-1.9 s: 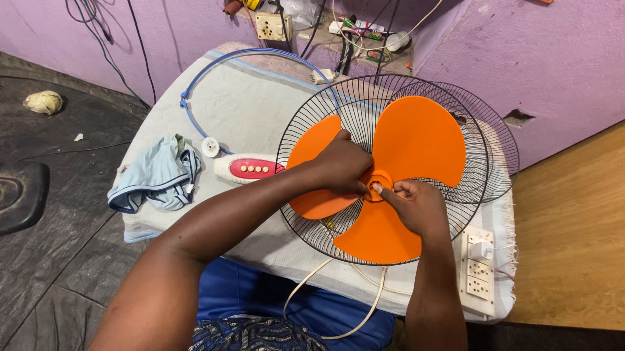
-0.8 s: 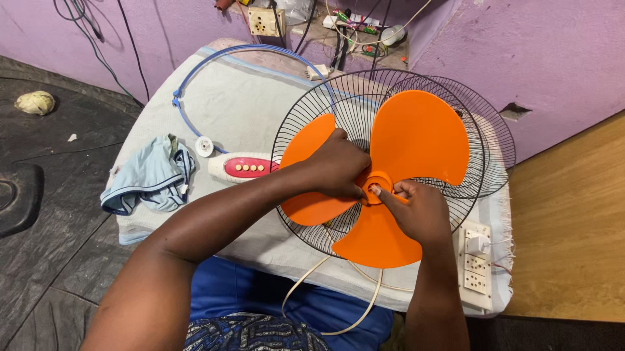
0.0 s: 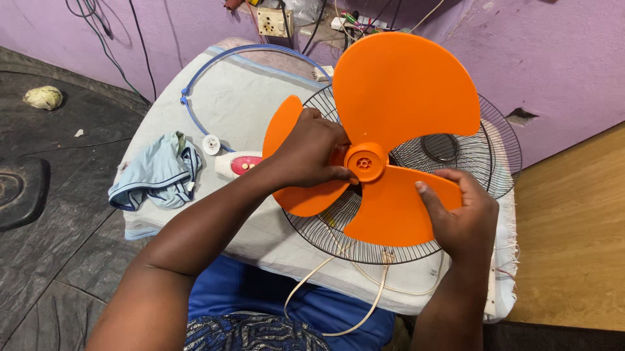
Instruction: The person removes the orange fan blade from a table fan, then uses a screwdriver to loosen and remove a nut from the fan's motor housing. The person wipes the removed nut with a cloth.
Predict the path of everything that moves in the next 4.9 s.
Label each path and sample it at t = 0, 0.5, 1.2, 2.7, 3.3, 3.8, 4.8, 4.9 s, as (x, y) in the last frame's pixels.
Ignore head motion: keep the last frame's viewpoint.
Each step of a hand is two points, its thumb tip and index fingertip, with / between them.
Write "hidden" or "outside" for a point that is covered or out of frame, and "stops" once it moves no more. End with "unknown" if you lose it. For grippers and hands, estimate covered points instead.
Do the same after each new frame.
orange three-blade fan propeller: (365, 162) (371, 131) (386, 136) (248, 96) (257, 108) stops
left hand: (349, 183)/(342, 154) (368, 158)/(352, 132) (366, 158)/(362, 130) (253, 108)/(240, 108) (264, 121)/(251, 111) (299, 174)/(285, 148) (297, 182)/(281, 149) (297, 182)/(282, 149)
right hand: (421, 185)/(437, 177) (451, 179)/(456, 170) (461, 172)/(462, 161) (378, 217)/(392, 214) (372, 220)/(384, 218) (369, 217)/(386, 216) (359, 185)/(383, 179) (356, 187)/(387, 175)

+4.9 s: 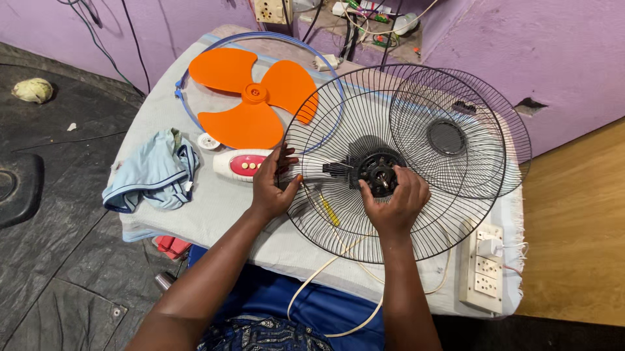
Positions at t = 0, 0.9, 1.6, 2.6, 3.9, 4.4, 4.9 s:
right hand: (363, 181)/(396, 169) (367, 181)/(387, 164) (376, 192)/(370, 169) (368, 184)/(383, 163) (385, 191)/(399, 175) (385, 193)/(408, 177) (384, 191)/(406, 176)

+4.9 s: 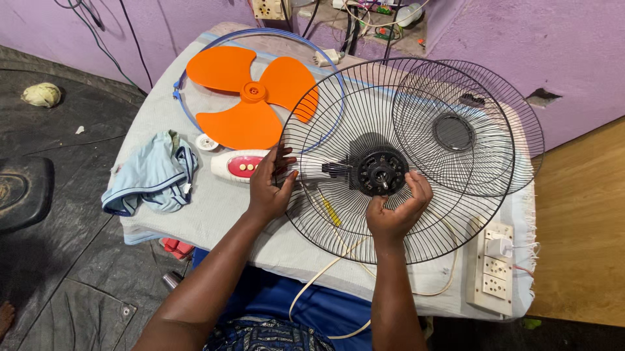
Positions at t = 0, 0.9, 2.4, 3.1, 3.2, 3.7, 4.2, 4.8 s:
right hand: (386, 190)/(409, 175) (363, 181)/(399, 173) (376, 186)/(400, 175) (367, 182)/(400, 175) (366, 183)/(402, 174) (367, 182)/(398, 172) (370, 183)/(398, 173) (374, 184)/(400, 173)

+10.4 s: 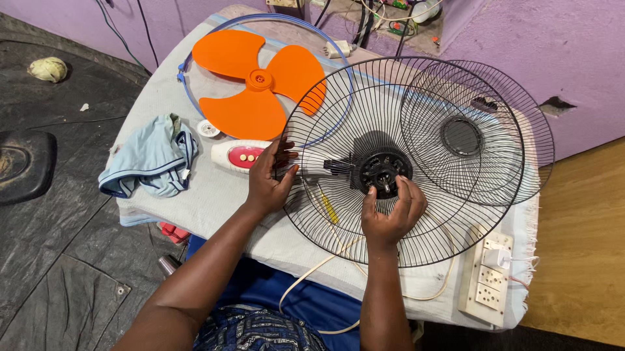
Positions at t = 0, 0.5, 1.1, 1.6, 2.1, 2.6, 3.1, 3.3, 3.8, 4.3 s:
left hand: (297, 167)/(284, 137) (297, 168)/(285, 139) (296, 168)/(285, 138) (299, 173)/(285, 139) (288, 172)/(282, 145) (285, 162)/(280, 144) (283, 162)/(281, 146) (289, 168)/(282, 150) stops

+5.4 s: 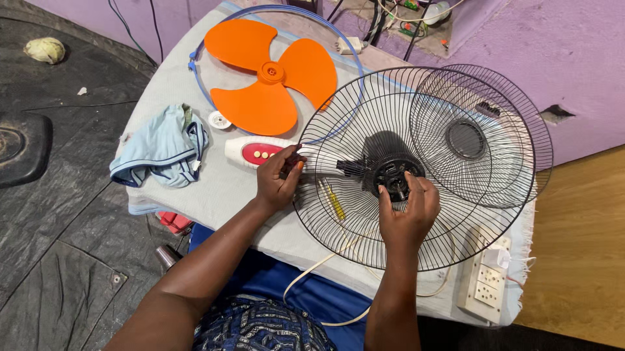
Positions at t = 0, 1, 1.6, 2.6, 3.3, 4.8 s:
table fan body with black rear grille: (395, 175) (397, 160) (398, 132) (399, 120) stops
left hand: (299, 164)/(296, 147) (300, 161)/(294, 142) (317, 176)/(302, 130) (311, 168)/(298, 138) (262, 111)/(247, 101) (272, 112)/(270, 102)
right hand: (380, 190)/(406, 174) (383, 170)/(408, 154) (395, 157)/(409, 115) (402, 131)/(423, 107) (400, 130)/(433, 94) (407, 123)/(412, 101)

